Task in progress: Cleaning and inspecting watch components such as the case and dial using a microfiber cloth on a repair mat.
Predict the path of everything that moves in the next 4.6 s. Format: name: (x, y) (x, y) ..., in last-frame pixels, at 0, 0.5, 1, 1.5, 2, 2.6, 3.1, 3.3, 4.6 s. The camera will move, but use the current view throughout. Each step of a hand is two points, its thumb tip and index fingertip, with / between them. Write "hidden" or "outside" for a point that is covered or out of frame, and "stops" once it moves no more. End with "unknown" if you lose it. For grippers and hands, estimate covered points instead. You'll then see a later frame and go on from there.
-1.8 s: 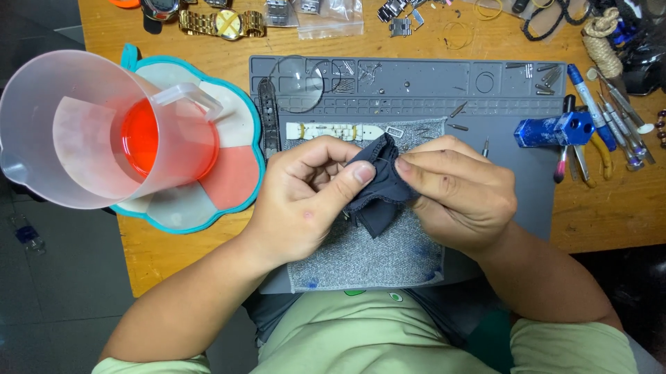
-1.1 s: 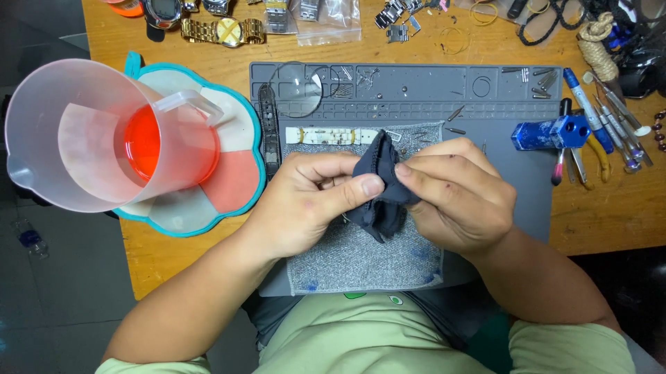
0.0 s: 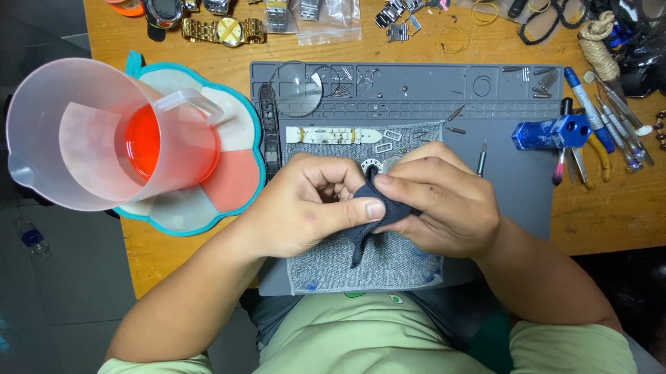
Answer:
dark microfiber cloth: (377, 210) (390, 178) (371, 166) (369, 179) (409, 186) (365, 161) (384, 159) (373, 157) (393, 143)
round clear watch crystal: (375, 174) (376, 174) (370, 162) (326, 129) (358, 172) (309, 107) (321, 111) (308, 100) (381, 161)
left hand: (379, 205)/(357, 213) (357, 172)/(359, 187) (355, 169)/(349, 179) (311, 141)/(321, 150) (336, 166)/(347, 174) (290, 111)/(318, 104) (306, 118)/(319, 126) (293, 111)/(310, 118) (365, 162)/(370, 169)
right hand: (370, 223)/(382, 177) (435, 164)/(415, 145) (409, 170)/(393, 161) (400, 162)/(355, 145) (454, 161)/(393, 138) (396, 148)/(355, 146) (451, 171)/(444, 179) (467, 176)/(413, 146) (388, 177)/(402, 147)

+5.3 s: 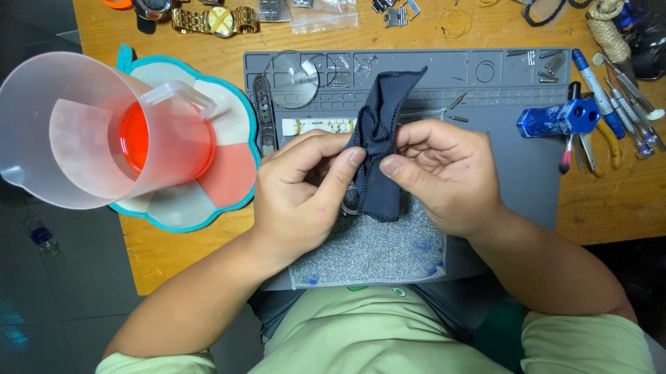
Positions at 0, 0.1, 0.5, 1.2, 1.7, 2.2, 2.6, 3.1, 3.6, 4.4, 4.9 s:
dark microfiber cloth: (381, 145) (382, 142) (388, 144) (385, 176) (391, 188) (380, 186) (377, 156) (392, 160) (386, 177) (412, 227) (476, 295)
round clear watch crystal: (375, 154) (378, 152) (390, 153) (380, 160) (373, 172) (363, 164) (374, 168) (384, 160) (379, 175) (386, 214) (488, 274)
left hand: (357, 153)/(361, 145) (361, 157)/(362, 151) (358, 160)/(367, 134) (371, 170)/(355, 181) (375, 176)/(372, 175) (369, 165)/(359, 163) (373, 169)/(369, 169) (370, 171)/(362, 145) (372, 184)/(369, 183) (386, 229)/(361, 228) (484, 284)/(455, 279)
right hand: (387, 163)/(390, 144) (392, 156)/(396, 145) (398, 154)/(409, 150) (390, 164)/(398, 171) (392, 173)/(400, 183) (387, 173)/(389, 173) (393, 167)/(390, 153) (401, 158)/(402, 150) (390, 171)/(401, 164) (501, 202)/(502, 184) (514, 312)/(512, 265)

